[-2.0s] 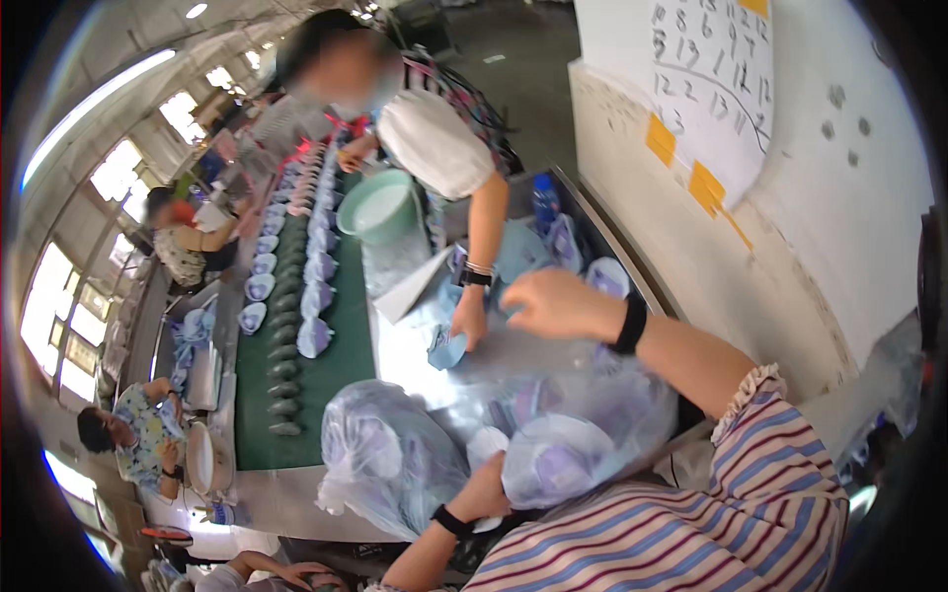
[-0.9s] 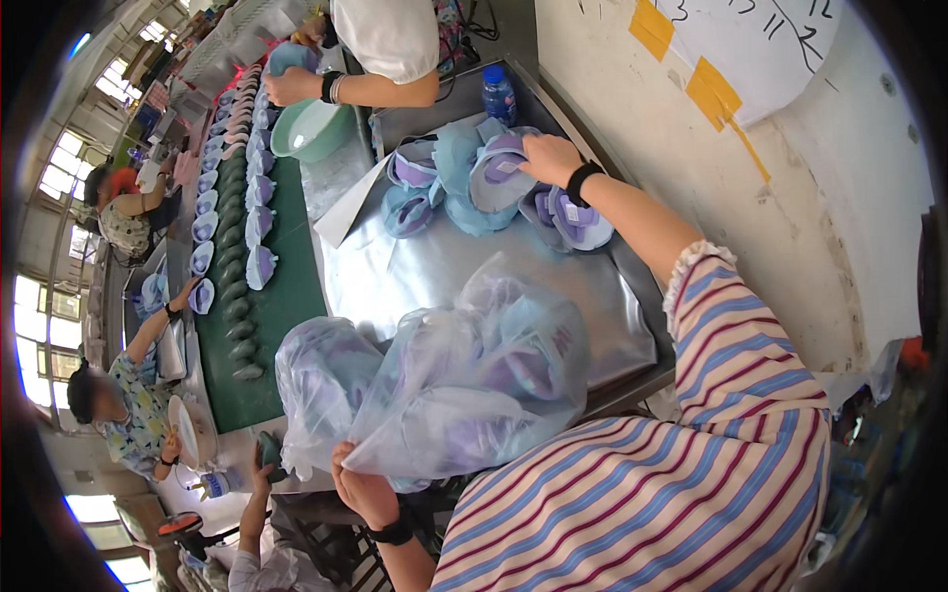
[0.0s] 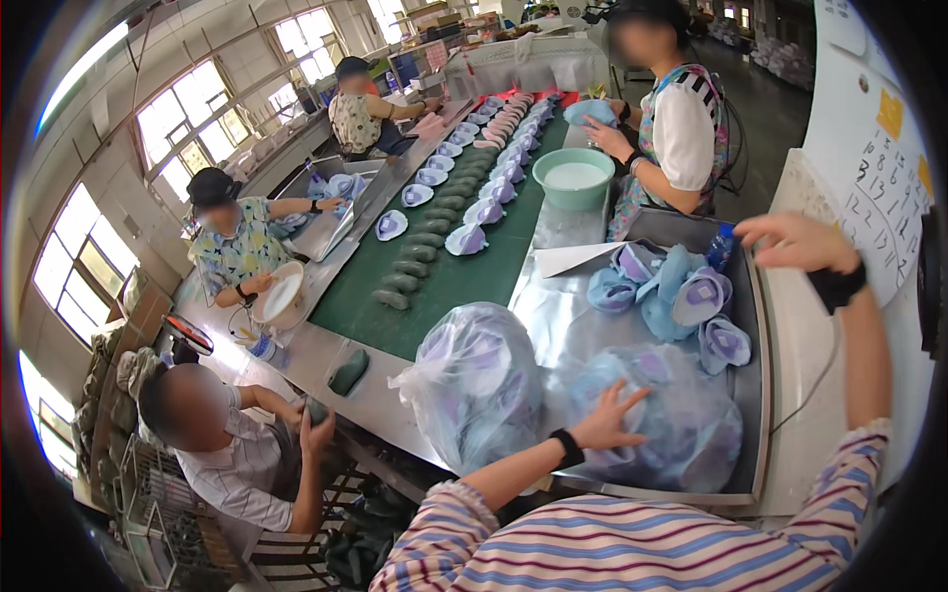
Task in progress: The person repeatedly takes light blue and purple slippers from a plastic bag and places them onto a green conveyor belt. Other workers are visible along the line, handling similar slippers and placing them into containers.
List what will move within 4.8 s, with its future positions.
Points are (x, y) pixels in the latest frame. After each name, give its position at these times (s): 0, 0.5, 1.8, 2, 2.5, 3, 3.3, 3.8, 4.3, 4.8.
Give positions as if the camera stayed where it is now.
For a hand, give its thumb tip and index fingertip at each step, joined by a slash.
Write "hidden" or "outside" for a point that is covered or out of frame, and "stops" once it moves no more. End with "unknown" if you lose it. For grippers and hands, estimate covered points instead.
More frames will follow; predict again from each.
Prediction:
knotted clear plastic bag of slipper uppers: (474, 382) (474, 382) (521, 392) (521, 395) (516, 388) (526, 393) (513, 379) (510, 376) (513, 375) (499, 382)
left hand: (638, 441)/(644, 388) (659, 453)/(673, 406) (458, 409)/(450, 382) (496, 396)/(490, 377) (489, 410)/(483, 395) (513, 398)/(508, 392) (440, 383)/(431, 370) (393, 365)/(401, 360) (424, 391)/(432, 385) (388, 417)/(372, 396)

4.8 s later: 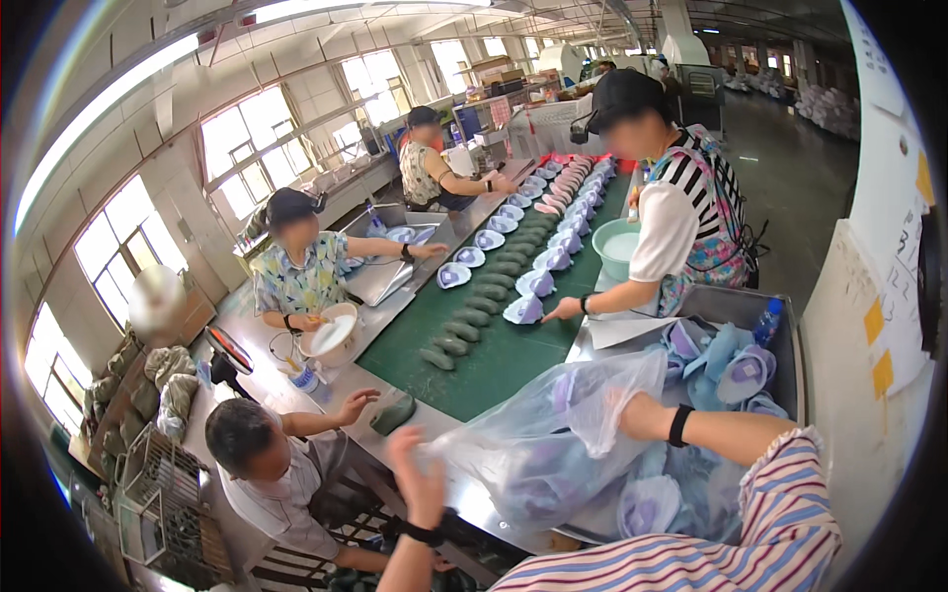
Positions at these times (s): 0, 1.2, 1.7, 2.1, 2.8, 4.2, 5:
knotted clear plastic bag of slipper uppers: (548, 444) (585, 426) (583, 441) (564, 436) (587, 437) (598, 438) (587, 478)
bunch of blue and purple slipper uppers: hidden hidden hidden hidden hidden (535, 486) (527, 437)
left hand: (441, 466)/(429, 445) (529, 539)/(525, 538) (545, 541)/(531, 503) (495, 474)/(491, 452) (523, 527)/(528, 506) (537, 514)/(514, 481) (526, 444)/(510, 416)
right hand: (617, 418)/(612, 411) (652, 359)/(654, 354) (643, 395)/(648, 376) (634, 420)/(639, 423) (577, 471)/(573, 454) (555, 504)/(549, 483) (570, 485)/(551, 453)

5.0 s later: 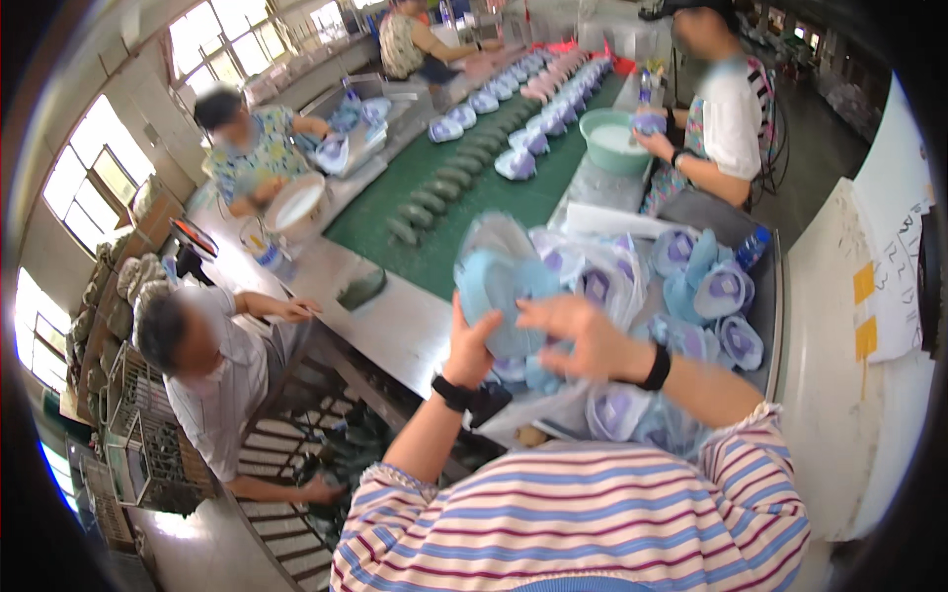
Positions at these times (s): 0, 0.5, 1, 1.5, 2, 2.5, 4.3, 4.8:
knotted clear plastic bag of slipper uppers: (570, 326) (570, 326) (570, 326) (570, 326) (570, 326) (570, 326) (542, 322) (539, 343)
bunch of blue and purple slipper uppers: (504, 289) (478, 267) (527, 274) (501, 263) (391, 256) (386, 186) stops
bunch of blue and purple slipper uppers: hidden hidden hidden hidden hidden (545, 252) (561, 307) (558, 277)
left hand: (496, 311)/(479, 280) (467, 286)/(466, 275) (520, 311)/(501, 283) (472, 240)/(474, 231) (376, 234)/(368, 244) (522, 264)/(527, 253) (500, 283)/(502, 264) (513, 299)/(504, 264)
right hand: (544, 360)/(525, 320) (595, 261)/(567, 258) (561, 277)/(551, 238) (515, 246)/(516, 218) (591, 349)/(576, 329) (571, 336)/(563, 320) (618, 270)/(604, 252) (593, 276)/(585, 279)

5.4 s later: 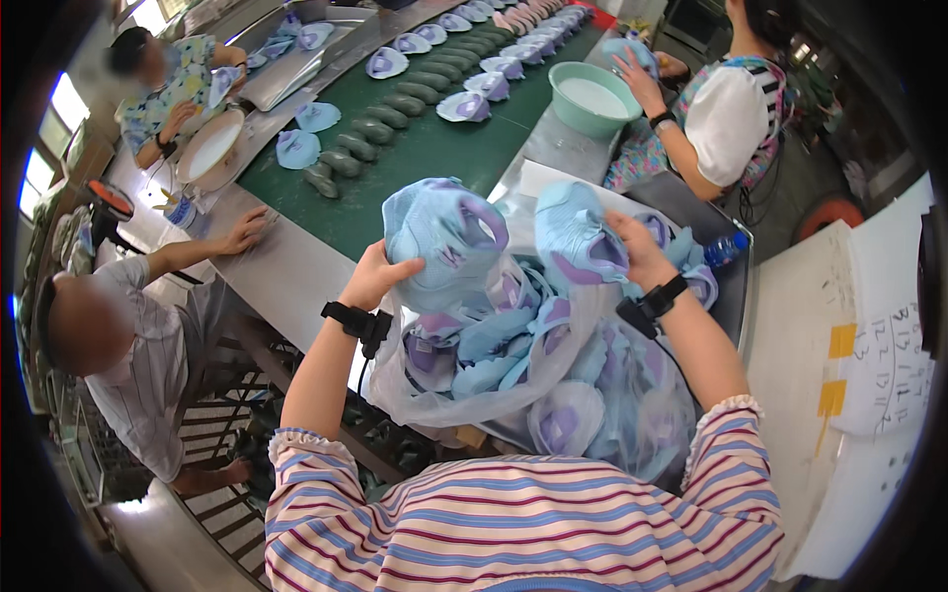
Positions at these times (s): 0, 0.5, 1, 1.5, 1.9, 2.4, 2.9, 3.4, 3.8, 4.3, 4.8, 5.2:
bunch of blue and purple slipper uppers: (441, 241) (420, 255) (439, 258) (473, 296) (415, 254) (498, 280) (340, 267) (267, 125) (281, 159) stops
blue and purple slipper upper: (578, 234) (485, 189) (468, 171) stops
blue and purple slipper upper: hidden hidden (545, 233) (494, 265) (562, 315) hidden hidden hidden hidden hidden hidden hidden
blue and purple slipper upper: hidden hidden hidden hidden hidden hidden hidden hidden (492, 330) (501, 318) (499, 276) (515, 241)
left hand: (423, 264)/(420, 243) (411, 259)/(398, 237) (415, 265)/(414, 245) (454, 274)/(464, 257) (385, 225)/(392, 209) (477, 293)/(470, 269) (310, 249)/(318, 255) (264, 142)/(250, 145) (447, 351)/(458, 301) (467, 338)/(466, 311) (462, 274)/(465, 257) (430, 266)/(443, 265)
right hand: (604, 212)/(587, 212) (505, 188)/(512, 156) (565, 224)/(548, 211) (493, 338)/(480, 319) (592, 304)/(581, 258) (519, 261)/(505, 215) (546, 343)/(535, 325) (546, 342)/(534, 324) (548, 355)/(534, 330) (553, 375)/(535, 339) (538, 270)/(531, 240) (579, 235)/(579, 223)

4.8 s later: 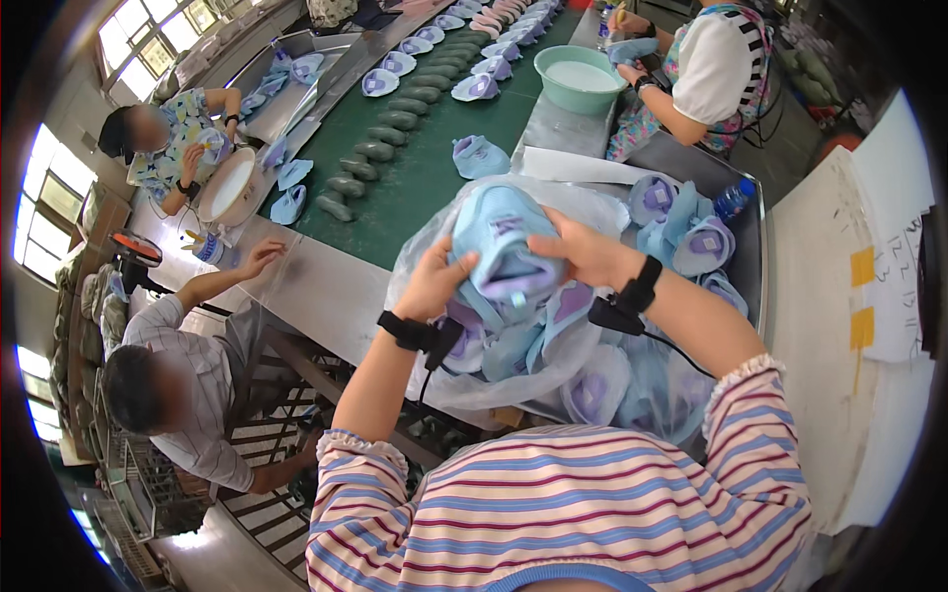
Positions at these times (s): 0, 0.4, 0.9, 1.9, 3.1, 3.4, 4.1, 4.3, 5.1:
blue and purple slipper upper: (507, 252) (517, 218) (554, 266) (352, 253) hidden hidden hidden hidden hidden
blue and purple slipper upper: hidden (491, 292) (417, 178) (462, 188) stops
bunch of blue and purple slipper uppers: hidden hidden hidden hidden (541, 268) (534, 278) (506, 295) (510, 276) (523, 283)
left hand: (471, 255)/(474, 240) (442, 253)/(455, 251) (394, 187)/(397, 184) (326, 246)/(320, 248) (538, 276)/(514, 234) (540, 297)/(521, 278) (469, 295)/(472, 270) (481, 285)/(477, 260) (434, 276)/(440, 264)
right hand: (538, 238)/(532, 214) (576, 203)/(574, 191) (579, 229)/(574, 216) (563, 302)/(554, 293) (560, 258)/(551, 254) (554, 256)/(546, 255) (547, 257)/(547, 212) (526, 299)/(535, 224) (603, 270)/(563, 257)

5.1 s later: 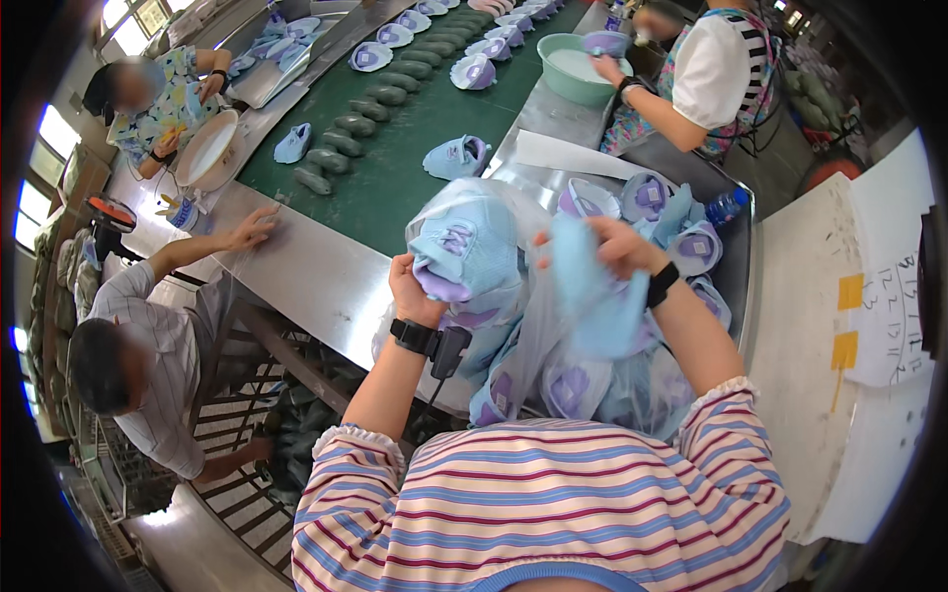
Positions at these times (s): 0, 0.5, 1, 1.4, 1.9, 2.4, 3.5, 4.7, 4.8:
knotted clear plastic bag of slipper uppers: (481, 311) (481, 311) (481, 311) (481, 311) (481, 311) (481, 311) (514, 284) (500, 305) (500, 305)
bunch of blue and purple slipper uppers: (511, 266) (559, 266) (622, 156) (612, 154) (542, 194) (452, 209) hidden hidden hidden
blue and purple slipper upper: hidden (461, 276) (482, 268) (454, 260) (398, 174) hidden (446, 167) stops
blue and purple slipper upper: hidden hidden hidden hidden hidden hidden (521, 229) (484, 253) (483, 245)
blue and purple slipper upper: hidden hidden hidden hidden hidden hidden (558, 252) (577, 233) (578, 234)
left hand: (417, 252)/(424, 241) (445, 289)/(441, 262) (474, 302)/(475, 280) (418, 249)/(430, 231) (402, 186)/(383, 179) (424, 198)/(432, 190) (493, 232)/(496, 206) (453, 206)/(465, 195) (446, 198)/(465, 188)
right hand: (598, 259)/(555, 242) (610, 225)/(591, 212) (639, 139)/(628, 129) (641, 150)/(623, 143) (584, 168)/(561, 163) (543, 222)/(530, 211) (580, 243)/(574, 223) (596, 237)/(594, 220) (604, 228)/(600, 216)

